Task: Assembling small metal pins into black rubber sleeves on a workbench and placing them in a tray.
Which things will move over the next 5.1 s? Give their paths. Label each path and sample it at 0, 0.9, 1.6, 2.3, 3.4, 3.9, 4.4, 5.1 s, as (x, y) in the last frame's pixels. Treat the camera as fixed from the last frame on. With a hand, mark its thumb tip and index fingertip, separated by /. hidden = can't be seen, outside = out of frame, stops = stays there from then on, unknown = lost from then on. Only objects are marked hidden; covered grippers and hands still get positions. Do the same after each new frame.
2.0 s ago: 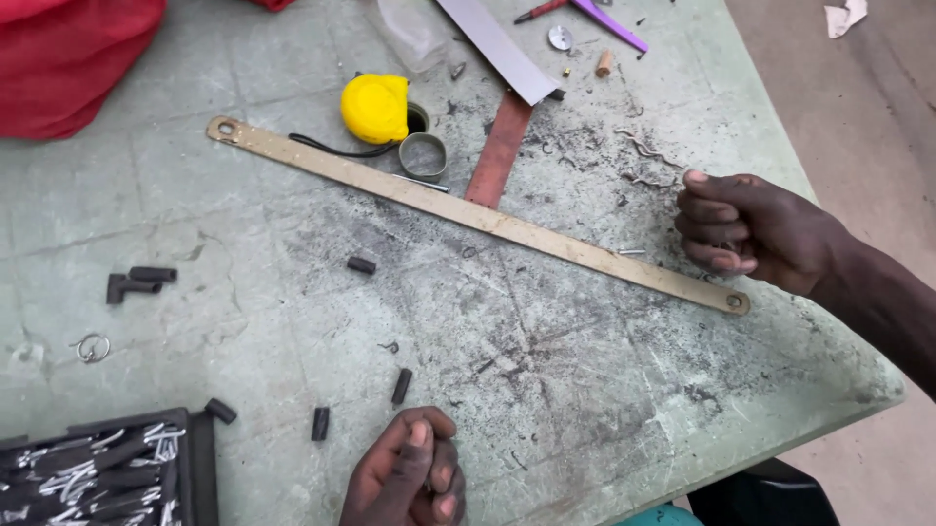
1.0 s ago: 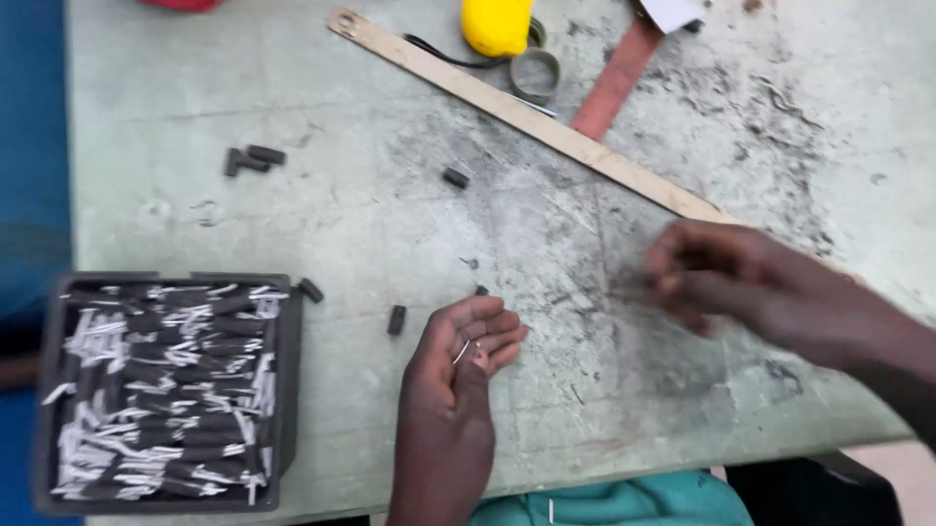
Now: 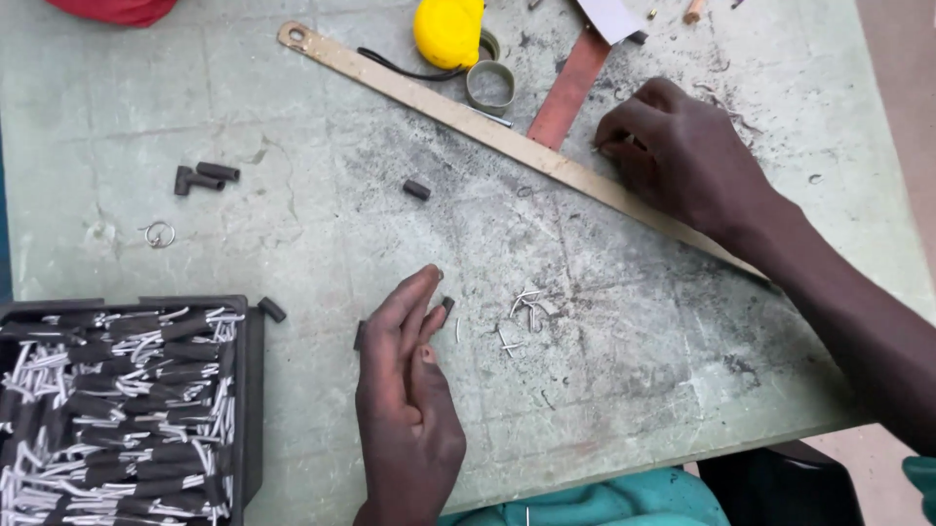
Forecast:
black rubber sleeve: (360, 336) (360, 336) (360, 336) (506, 366) (509, 382) (504, 378) stops
small metal pin: hidden (555, 297) (601, 261) (540, 360) hidden hidden hidden hidden
left hand: (419, 351)/(423, 281) (409, 342)/(409, 298) (373, 359)/(339, 328) (505, 370)/(510, 353) (508, 384)/(509, 367) (500, 381)/(504, 359) stops
right hand: (611, 148)/(602, 136) (568, 306)/(549, 294) (615, 271)/(590, 256) (568, 365)/(559, 352) (556, 306)/(544, 283) (564, 297)/(557, 277) (544, 303)/(549, 297) (571, 333)/(548, 313)

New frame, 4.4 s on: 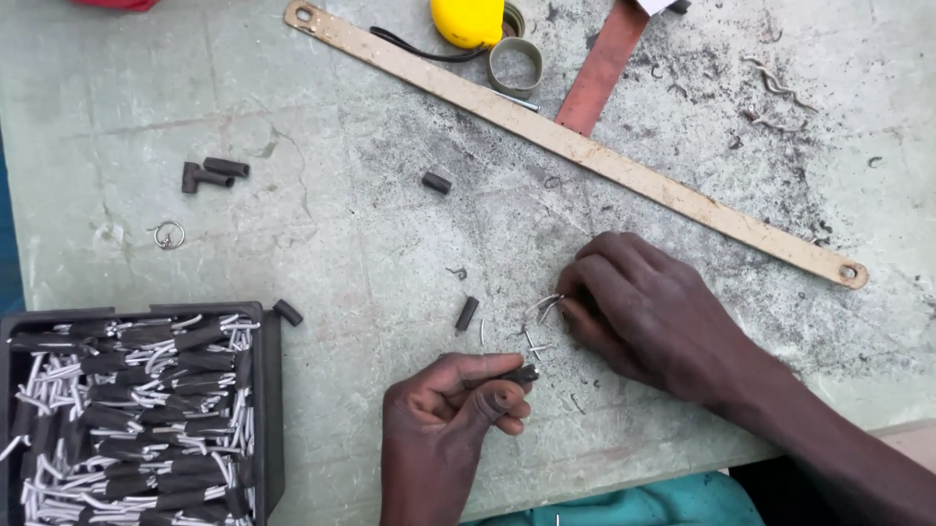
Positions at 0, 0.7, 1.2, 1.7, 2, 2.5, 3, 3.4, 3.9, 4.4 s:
black rubber sleeve: (521, 376) (521, 374) (524, 383) (526, 386) (526, 387) (530, 391) (530, 391) (543, 397) (523, 383) (525, 384)
left hand: (515, 379)/(519, 358) (516, 381)/(520, 357) (520, 386)/(523, 365) (525, 391)/(527, 367) (523, 394)/(527, 370) (528, 396)/(532, 372) (528, 398)/(529, 375) (525, 395)/(536, 380) (516, 390)/(517, 363) (517, 389)/(519, 366)
right hand: (565, 300)/(570, 293) (597, 337)/(572, 314) (557, 391)/(560, 370) (573, 394)/(565, 369) (563, 399)/(564, 383) (569, 389)/(562, 384) (562, 399)/(557, 392) (563, 398)/(578, 413) (566, 317)/(540, 301) (573, 305)/(582, 290)

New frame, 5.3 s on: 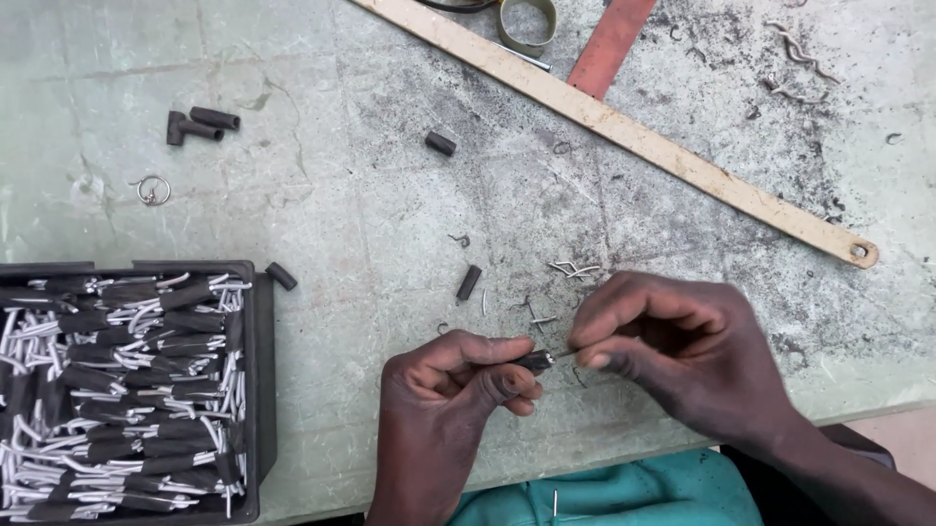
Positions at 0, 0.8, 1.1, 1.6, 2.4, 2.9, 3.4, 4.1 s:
black rubber sleeve: (534, 361) (531, 358) (533, 360) (533, 359) (539, 373) (548, 382) (545, 379) (555, 391)
bent metal pin: (584, 272) (581, 311) (570, 354) (555, 358) (565, 364) (569, 376) hidden hidden
left hand: (526, 366)/(529, 344) (517, 359)/(528, 341) (523, 360)/(531, 343) (510, 360)/(527, 342) (535, 374)/(539, 353) (539, 381)/(548, 360) (539, 374)/(545, 357) (529, 383)/(552, 374)
right hand: (580, 362)/(575, 348) (607, 316)/(607, 319) (601, 352)/(595, 356) (583, 368)/(567, 356) (579, 372)/(590, 368) (574, 401)/(587, 392) (575, 381)/(578, 372) (562, 400)/(576, 395)

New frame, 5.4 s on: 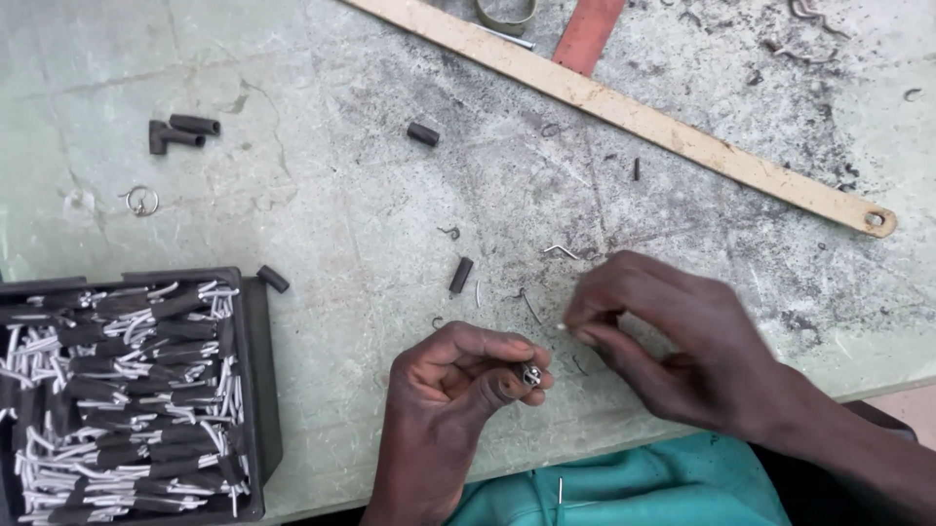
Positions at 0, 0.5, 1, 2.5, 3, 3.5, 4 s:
black rubber sleeve: (529, 376) (529, 365) (545, 373) (542, 347) (145, 480) hidden hidden
short metal pin: (563, 326) (553, 371) (559, 381) hidden hidden hidden hidden
left hand: (525, 372)/(525, 356) (520, 365)/(522, 354) (518, 361)/(533, 372) (497, 376)/(498, 358) (532, 336)/(559, 324) (544, 310)/(540, 306) (505, 373)/(509, 374)
right hand: (580, 331)/(572, 326) (569, 384)/(583, 372) (559, 405)/(575, 386) (590, 348)/(575, 312) (179, 504)/(181, 493) (91, 511)/(84, 516) (61, 432)/outside

